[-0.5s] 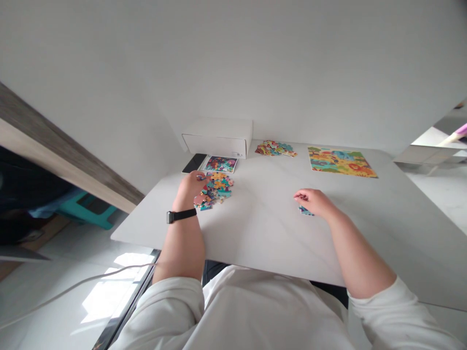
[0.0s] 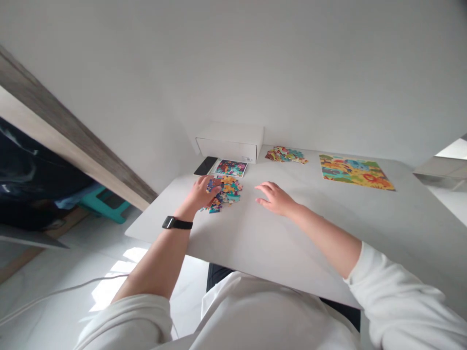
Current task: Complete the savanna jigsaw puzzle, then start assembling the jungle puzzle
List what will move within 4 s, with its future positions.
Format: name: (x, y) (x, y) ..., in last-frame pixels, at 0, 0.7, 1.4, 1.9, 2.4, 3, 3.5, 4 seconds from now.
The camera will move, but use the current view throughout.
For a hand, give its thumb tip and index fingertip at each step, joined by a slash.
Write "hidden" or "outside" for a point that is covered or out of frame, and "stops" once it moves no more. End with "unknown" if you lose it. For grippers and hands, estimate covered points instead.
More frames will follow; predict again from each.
light blue patterned puzzle piece: (317, 220) (317, 220) (317, 220) (317, 220) (317, 220) (317, 218) (290, 209) (285, 207)
left hand: (218, 187)/(214, 177) (223, 205)/(221, 184) (224, 199)/(219, 181) (226, 169)/(226, 170) (266, 188)/(255, 196) (272, 199)/(261, 205) (285, 210)/(284, 210) (281, 207)/(278, 204)
right hand: (257, 200)/(253, 189) (219, 197)/(219, 183) (230, 197)/(229, 181) (307, 186)/(303, 184) (320, 201)/(316, 202) (311, 218)/(314, 212) (292, 205)/(296, 205) (290, 206)/(290, 206)

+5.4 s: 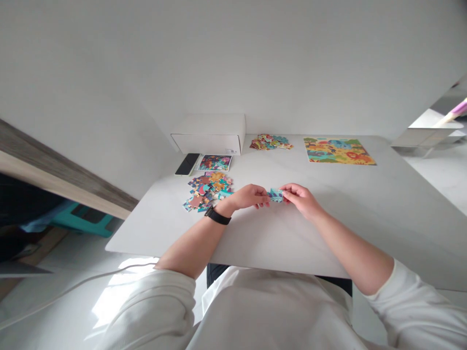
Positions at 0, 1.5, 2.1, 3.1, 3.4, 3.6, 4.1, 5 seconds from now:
light blue patterned puzzle piece: (276, 195) (253, 197) stops
dark blue corner puzzle piece: hidden hidden hidden hidden hidden hidden (241, 170) (279, 193)
left hand: (272, 201)/(267, 204) (252, 201)/(248, 193) (236, 178)/(232, 178) (225, 188)/(225, 177) (219, 188)/(224, 182) (217, 187)/(220, 180) (236, 164)/(240, 167) (277, 192)/(271, 196)
right hand: (281, 192)/(280, 191) (278, 200)/(275, 197) (278, 201)/(276, 198) (279, 200)/(276, 199) (278, 200)/(276, 199) (278, 200)/(276, 200) (278, 199)/(276, 198) (284, 189)/(284, 194)

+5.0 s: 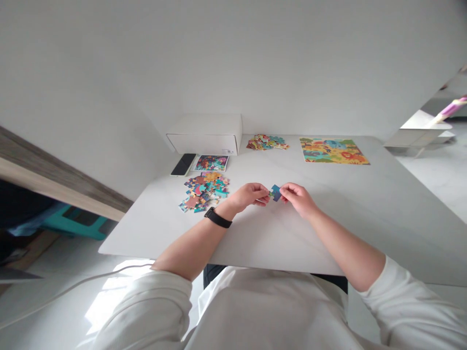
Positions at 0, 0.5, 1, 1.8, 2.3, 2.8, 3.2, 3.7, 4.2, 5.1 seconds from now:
dark blue corner puzzle piece: (275, 193) (273, 185) (274, 187) (301, 169) stops
left hand: (273, 191)/(267, 196) (271, 185)/(264, 191) (273, 188)/(266, 194) (258, 185)/(258, 186) (257, 186)/(257, 187) (247, 179)/(248, 184) (210, 169)/(209, 168) (213, 180)/(208, 173) (208, 175)/(209, 173) (214, 181)/(213, 175)
right hand: (280, 188)/(280, 194) (277, 194)/(280, 178) (281, 194)/(275, 184) (305, 175)/(299, 172) (303, 174)/(300, 172) (305, 175)/(297, 171) (288, 192)/(277, 188) (287, 196)/(277, 188) stops

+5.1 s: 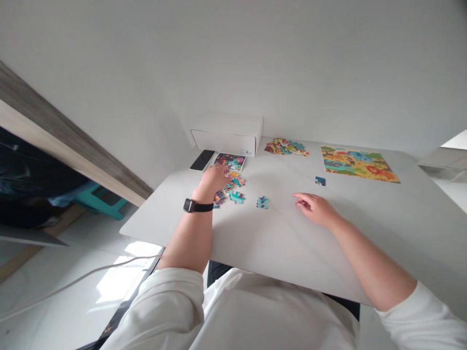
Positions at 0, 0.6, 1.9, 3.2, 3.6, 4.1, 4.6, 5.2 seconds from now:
pink and teal puzzle piece: hidden hidden (221, 168) (251, 177) (253, 177) (241, 166) (230, 170) hidden
purple, blue and green puzzle piece: hidden hidden hidden hidden hidden (260, 176) (260, 180) (269, 179)
left hand: (230, 179)/(230, 174) (232, 175)/(232, 173) (232, 174)/(227, 168) (254, 171)/(249, 173) (254, 172)/(251, 174) (241, 163)/(237, 166) (239, 169)/(237, 172) (270, 174)/(262, 181)
right hand: (300, 205)/(292, 197) (299, 204)/(290, 199) (298, 204)/(291, 203) (249, 179)/(252, 180) (259, 173)/(257, 177) (263, 173)/(264, 176) (263, 178)/(265, 177) (276, 184)/(276, 181)

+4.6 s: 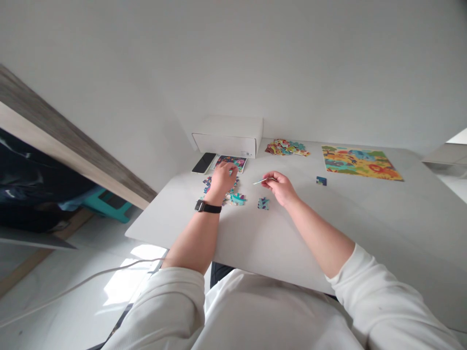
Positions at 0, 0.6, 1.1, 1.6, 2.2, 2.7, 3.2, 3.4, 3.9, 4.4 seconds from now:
purple, blue and green puzzle piece: (260, 181) (269, 180) (283, 186) (283, 185) (315, 190) (326, 202) stops
left hand: (239, 171)/(238, 174) (270, 175)/(262, 182) (283, 188)/(276, 190) (282, 187)/(274, 190) (280, 190)/(277, 187) (274, 188)/(273, 185) (267, 181)/(267, 178) (263, 179)/(264, 175) (260, 176)/(261, 173) (218, 166)/(215, 166)
right hand: (263, 179)/(265, 178) (276, 185)/(276, 182) (288, 187)/(287, 191) (286, 192)/(285, 181) (318, 195)/(313, 190) (329, 207)/(323, 202) (325, 194)/(321, 187) (322, 192)/(319, 184) (323, 191)/(320, 184) (330, 193)/(325, 186)

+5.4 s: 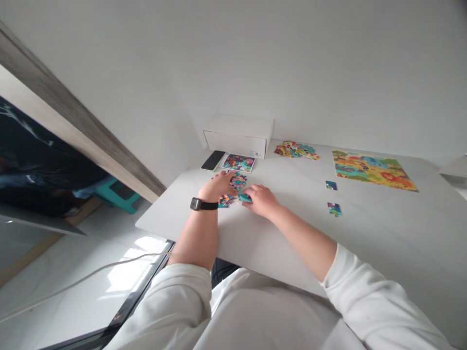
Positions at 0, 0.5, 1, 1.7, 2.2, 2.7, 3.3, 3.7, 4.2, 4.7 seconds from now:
cream and teal puzzle piece: hidden hidden hidden (345, 190) (326, 198) (313, 214) (315, 219) stops
right hand: (243, 204)/(243, 196) (238, 202)/(238, 192) (245, 201)/(244, 193) (344, 198)/(350, 190) (329, 207)/(330, 198) (315, 219)/(312, 213) (325, 216)/(320, 212) (333, 211)/(329, 206) (333, 205)/(328, 201) (333, 204)/(328, 200)

